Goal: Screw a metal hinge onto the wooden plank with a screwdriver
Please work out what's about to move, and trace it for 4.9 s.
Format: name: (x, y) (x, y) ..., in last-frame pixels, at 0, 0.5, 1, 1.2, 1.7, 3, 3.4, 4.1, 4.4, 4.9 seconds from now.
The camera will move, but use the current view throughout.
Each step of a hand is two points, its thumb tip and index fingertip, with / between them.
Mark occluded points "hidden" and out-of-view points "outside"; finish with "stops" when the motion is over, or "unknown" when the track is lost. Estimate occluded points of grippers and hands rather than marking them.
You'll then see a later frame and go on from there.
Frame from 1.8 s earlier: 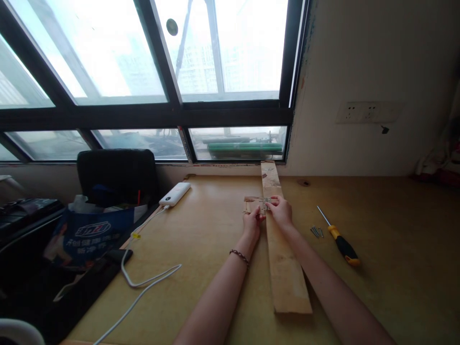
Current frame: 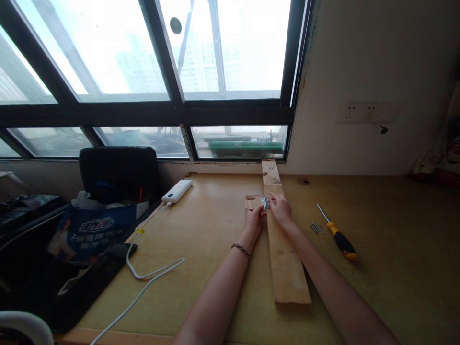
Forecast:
small metal screw: hidden hidden hidden (314, 226) (299, 210) (265, 199) stops
right hand: (272, 199)/(270, 193) (319, 217)/(316, 216) (316, 227)/(314, 227) (316, 225)/(315, 226) (299, 211)/(299, 211) (267, 197)/(265, 193) (264, 196)/(264, 194) stops

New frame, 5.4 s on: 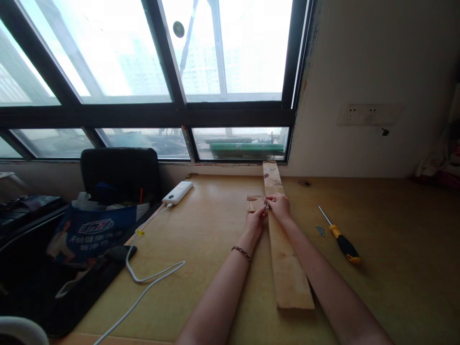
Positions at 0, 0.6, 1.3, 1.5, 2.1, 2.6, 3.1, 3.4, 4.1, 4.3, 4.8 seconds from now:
small metal screw: hidden hidden hidden hidden (320, 228) (299, 195) (271, 197) stops
right hand: (267, 199)/(266, 198) (274, 196)/(272, 194) (327, 227)/(323, 225) (327, 228)/(323, 226) (320, 229)/(318, 225) (299, 196)/(299, 196) (272, 197)/(271, 197) (271, 198)/(269, 197) stops

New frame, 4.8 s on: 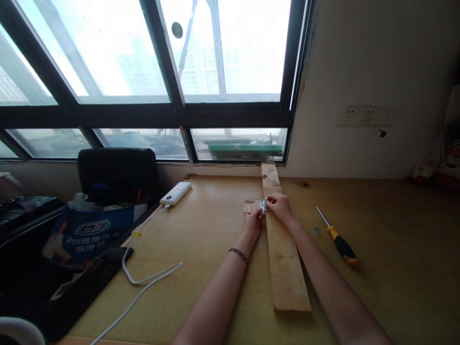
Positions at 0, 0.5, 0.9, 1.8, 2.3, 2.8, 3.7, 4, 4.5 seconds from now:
yellow and black screwdriver: (339, 241) (339, 241) (339, 241) (341, 231) (339, 237) (328, 218) (234, 210) (233, 214) (238, 222)
small wooden block: (251, 206) (251, 208) (251, 212) (254, 214) (254, 214) (256, 217) (256, 221) (256, 216) (256, 214)
left hand: (262, 208)/(260, 207) (262, 209)/(259, 208) (259, 210)/(258, 210) (258, 217)/(257, 218) (260, 218)/(257, 218) (257, 221)/(255, 219) (250, 209)/(248, 211) (242, 208)/(241, 209) (247, 218)/(244, 218)
right hand: (268, 202)/(266, 201) (269, 203)/(268, 203) (272, 206)/(271, 202) (336, 226)/(336, 223) (332, 234)/(339, 233) (323, 213)/(322, 215) (272, 216)/(277, 191) (262, 220)/(262, 190) (264, 217)/(263, 191)

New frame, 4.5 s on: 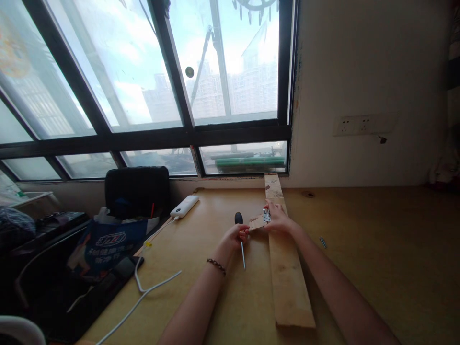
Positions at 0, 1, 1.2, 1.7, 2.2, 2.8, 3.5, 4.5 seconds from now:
yellow and black screwdriver: (240, 231) (223, 207) (221, 184) (243, 188) (245, 189) (247, 189) (252, 186) (250, 181)
left hand: (250, 228)/(246, 228) (228, 195)/(226, 207) (231, 173)/(229, 183) (255, 182)/(249, 190) (256, 184)/(251, 190) (259, 184)/(254, 189) (265, 188)/(254, 185) (259, 187)/(253, 179)

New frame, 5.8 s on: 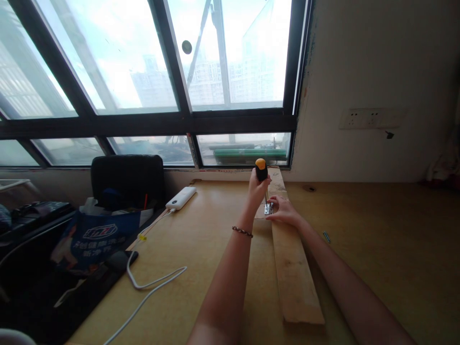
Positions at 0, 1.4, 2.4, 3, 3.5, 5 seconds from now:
yellow and black screwdriver: (262, 176) (265, 174) (264, 174) (258, 178) (261, 177) (248, 184)
left hand: (270, 178)/(265, 175) (271, 179)/(267, 176) (270, 181)/(265, 178) (262, 184)/(265, 182) (276, 182)/(264, 182) (266, 193)/(261, 185)

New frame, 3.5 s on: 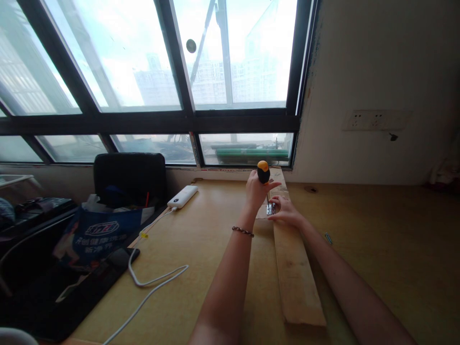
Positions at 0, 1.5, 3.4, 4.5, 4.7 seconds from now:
yellow and black screwdriver: (264, 177) (251, 184) (250, 182) (266, 177) (263, 175)
left hand: (279, 182)/(267, 182) (269, 193)/(264, 185) (268, 186)/(262, 197) (279, 181)/(270, 182) (274, 180)/(264, 178)

